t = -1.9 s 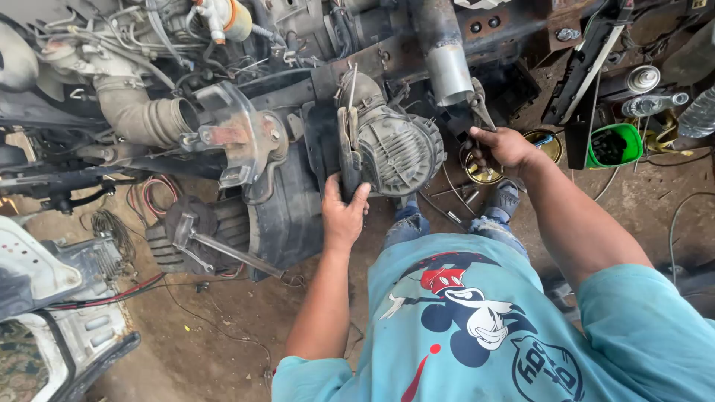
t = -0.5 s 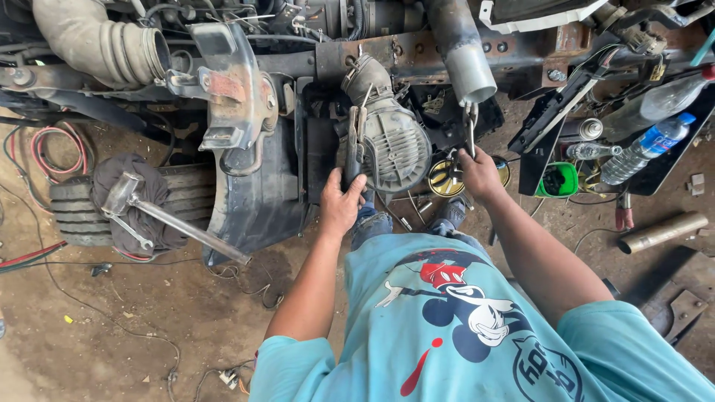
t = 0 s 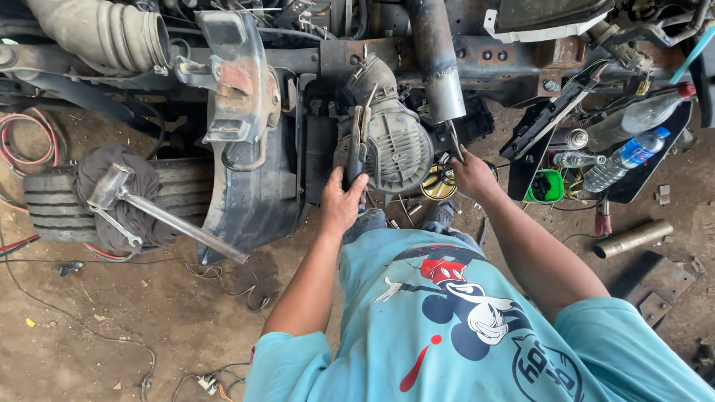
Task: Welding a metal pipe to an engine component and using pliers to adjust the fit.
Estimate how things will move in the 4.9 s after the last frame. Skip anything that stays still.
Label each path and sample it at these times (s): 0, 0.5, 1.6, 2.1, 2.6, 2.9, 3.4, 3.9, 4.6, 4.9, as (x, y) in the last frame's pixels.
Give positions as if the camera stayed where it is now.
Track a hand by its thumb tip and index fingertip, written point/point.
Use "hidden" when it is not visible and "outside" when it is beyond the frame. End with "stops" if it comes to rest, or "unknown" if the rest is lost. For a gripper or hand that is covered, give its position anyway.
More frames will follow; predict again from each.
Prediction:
welding electrode holder: (356, 147) (350, 147) (348, 148) (349, 147) (361, 144) (371, 136) (409, 122) (428, 109) (439, 104) (441, 107)
metal pliers: (455, 141) (449, 148) (456, 141) (463, 134) (478, 119) (484, 110) (485, 115) (481, 120) (474, 117) (475, 117)
curved metal pipe: (437, 58) (441, 61) (453, 67) (463, 64) (465, 46) (463, 43) (451, 51) (458, 50) (457, 46) (454, 45)
left hand: (365, 176)/(360, 175) (357, 176)/(353, 175) (351, 177)/(346, 175) (351, 177)/(347, 172) (359, 171)/(351, 161) (373, 163)/(364, 160) (406, 151)/(389, 141) (424, 134)/(404, 124) (432, 129)/(410, 119) (435, 129)/(411, 117)
right hand: (453, 160)/(461, 146) (450, 168)/(461, 151) (453, 162)/(474, 141) (459, 154)/(470, 141) (470, 133)/(468, 141) (475, 125)/(473, 132) (480, 128)/(478, 141) (473, 130)/(468, 147) (466, 129)/(460, 146) (467, 128)/(462, 148)

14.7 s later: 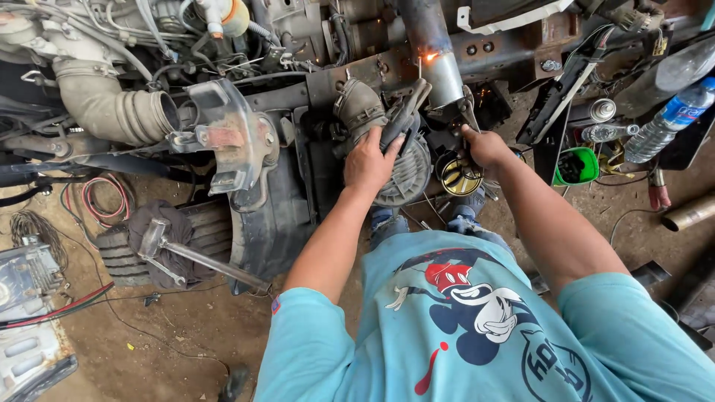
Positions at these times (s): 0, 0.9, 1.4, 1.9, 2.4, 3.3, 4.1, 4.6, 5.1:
welding electrode holder: (404, 115) (411, 114) (412, 117) (382, 56) outside (344, 152) (355, 149) (369, 148) (368, 147)
metal pliers: (469, 114) (468, 117) (472, 117) (473, 108) (472, 105) (482, 94) (494, 85) (491, 89) (486, 98)
curved metal pipe: (431, 45) (431, 44) (435, 45) outside outside outside outside outside (392, 22)
left hand: (402, 139)/(383, 131) (408, 137)/(388, 130) (411, 136)/(390, 127) (388, 93)/(363, 91) (343, 49)/(318, 43) (343, 173)/(360, 173) (353, 173)/(369, 174) (371, 170)/(378, 160) (371, 173)/(380, 175)
right hand: (463, 126)/(460, 147) (465, 126)/(461, 147) (466, 128)/(462, 148) (467, 117)/(462, 136) (466, 114)/(462, 134) (476, 105)/(473, 127) (487, 95)/(480, 117) (486, 101)/(474, 117) (481, 114)/(471, 128)

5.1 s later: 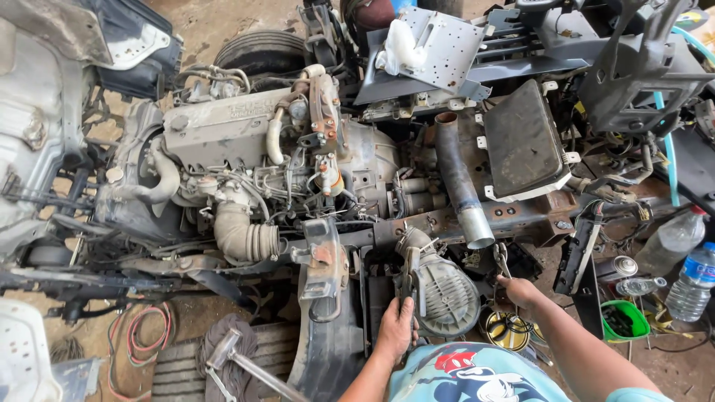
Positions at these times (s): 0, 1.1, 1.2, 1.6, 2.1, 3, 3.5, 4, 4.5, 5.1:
welding electrode holder: (408, 279) (394, 274) (383, 286) (373, 291) (367, 284) (367, 288) (373, 286) (384, 277) (400, 259) (417, 249)
metal pliers: (502, 264) (492, 215) (490, 228) (482, 276) (443, 259) (439, 245) (479, 240) (489, 249) (487, 259) (483, 261)
curved metal pipe: (458, 182) (458, 182) (458, 182) (458, 182) (458, 182) (458, 182) (438, 200) (448, 209) (448, 213) (452, 217)
left hand: (409, 299)/(414, 305) (390, 296)/(386, 293) (382, 309)/(385, 306) (373, 310)/(379, 317) (367, 303)/(372, 312) (366, 306)/(371, 313) (371, 303)/(375, 309) (383, 296)/(383, 303) (399, 276)/(393, 275) (419, 265)/(411, 270)
right hand: (499, 276)/(492, 287) (494, 206)/(489, 215) (483, 217)/(484, 223) (479, 294)/(484, 303) (449, 274)/(458, 281) (450, 268)/(455, 270) (476, 251)/(481, 266) (487, 258)/(488, 272) (486, 266)/(483, 278) (483, 269)/(478, 279)

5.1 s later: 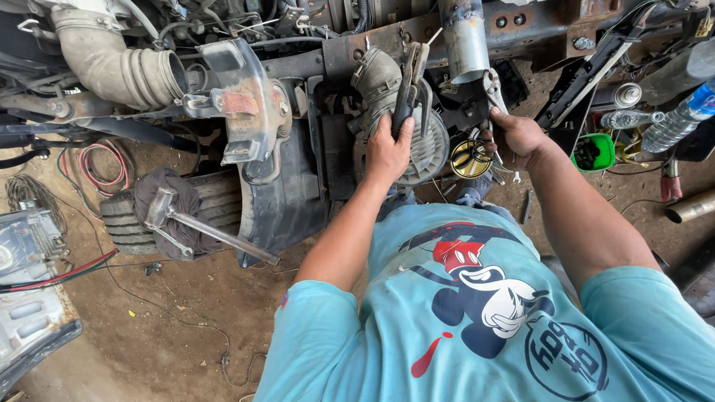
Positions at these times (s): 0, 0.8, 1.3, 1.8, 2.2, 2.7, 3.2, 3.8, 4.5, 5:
welding electrode holder: (408, 89) (375, 105) (232, 180) (232, 171) (251, 183) (255, 172) stops
metal pliers: (495, 98) (497, 99) (491, 92) (492, 89) (491, 89) (497, 107) (462, 141) outside outside (497, 23)
curved metal pipe: (464, 36) (462, 23) outside outside outside (485, 25) stops
left hand: (413, 119)/(401, 125) (388, 135)/(372, 135) (266, 203)/(257, 195) (262, 184)/(247, 193) (276, 193)/(257, 198) (331, 222)/(327, 220) (459, 161)/(455, 154) (508, 18)/(501, 4) (481, 24)/(473, 17) (484, 53)/(467, 56)
right hand: (493, 109)/(484, 123) (494, 112)/(487, 127) (490, 97)/(480, 113) (496, 93)/(478, 108) (496, 95)/(483, 109) (498, 124)/(485, 131) (462, 164)/(461, 153) (551, 226)/(555, 220) (536, 236)/(528, 241) unknown

